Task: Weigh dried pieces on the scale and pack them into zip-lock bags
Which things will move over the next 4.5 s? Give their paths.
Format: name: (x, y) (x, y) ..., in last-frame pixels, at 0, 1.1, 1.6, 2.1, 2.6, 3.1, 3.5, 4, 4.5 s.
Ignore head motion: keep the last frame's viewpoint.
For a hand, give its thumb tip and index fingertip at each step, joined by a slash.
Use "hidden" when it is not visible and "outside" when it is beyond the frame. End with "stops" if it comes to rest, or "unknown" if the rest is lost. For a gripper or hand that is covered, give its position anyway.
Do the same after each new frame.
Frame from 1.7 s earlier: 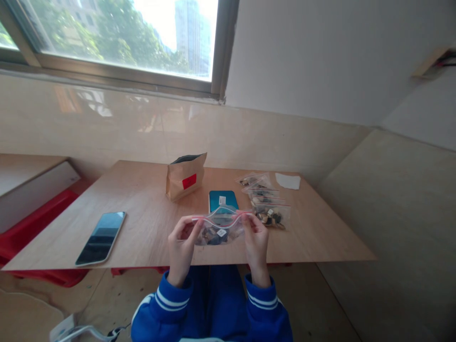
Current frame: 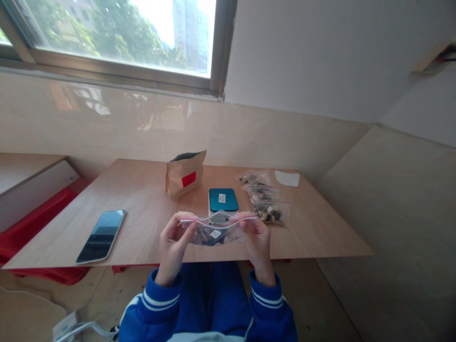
left hand: (195, 224)/(195, 222) (192, 227)/(195, 224) (195, 227)/(196, 227) (194, 227)/(197, 227) (200, 225)/(201, 226) (205, 228)/(207, 227) (207, 229)/(209, 229) stops
right hand: (240, 219)/(235, 220) (241, 219)/(236, 219) (241, 220)/(237, 222) (242, 218)/(236, 222) (230, 220)/(228, 223) (228, 222)/(226, 219) (223, 226)/(223, 228) (219, 226)/(217, 227) (215, 227)/(214, 226)

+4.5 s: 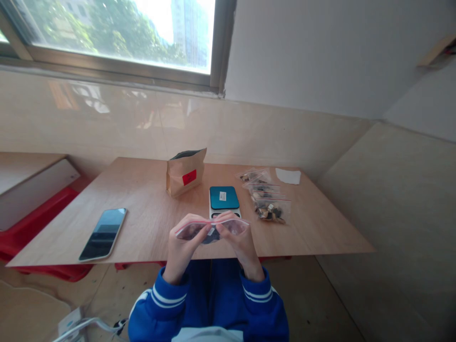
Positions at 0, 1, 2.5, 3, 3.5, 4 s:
clear zip-lock bag of dried pieces: (211, 232) (272, 226) (268, 232) (237, 220) (199, 226) (201, 228)
left hand: (210, 226)/(210, 226) (177, 225)/(180, 226) (171, 230)/(173, 228) (206, 234)/(212, 236) (204, 229)/(205, 230) (195, 235)/(197, 227)
right hand: (216, 225)/(215, 224) (280, 212)/(296, 207) (278, 225)/(276, 217) (247, 223)/(243, 225) (206, 234)/(202, 237) (201, 237)/(203, 242)

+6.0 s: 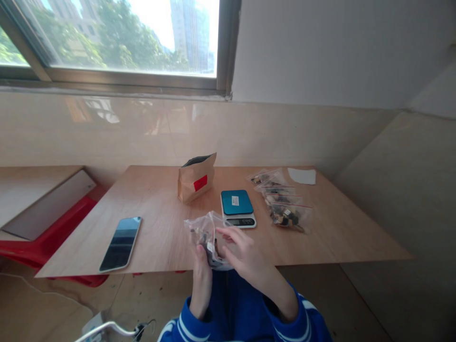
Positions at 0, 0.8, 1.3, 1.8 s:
clear zip-lock bag of dried pieces: (211, 243) (206, 242) (204, 239) (195, 239)
handful of brown dried pieces: hidden (215, 239) (221, 207) (200, 156)
right hand: (224, 246)/(213, 232) (213, 246)/(207, 237) (224, 210)/(224, 198) (195, 159)/(194, 153)

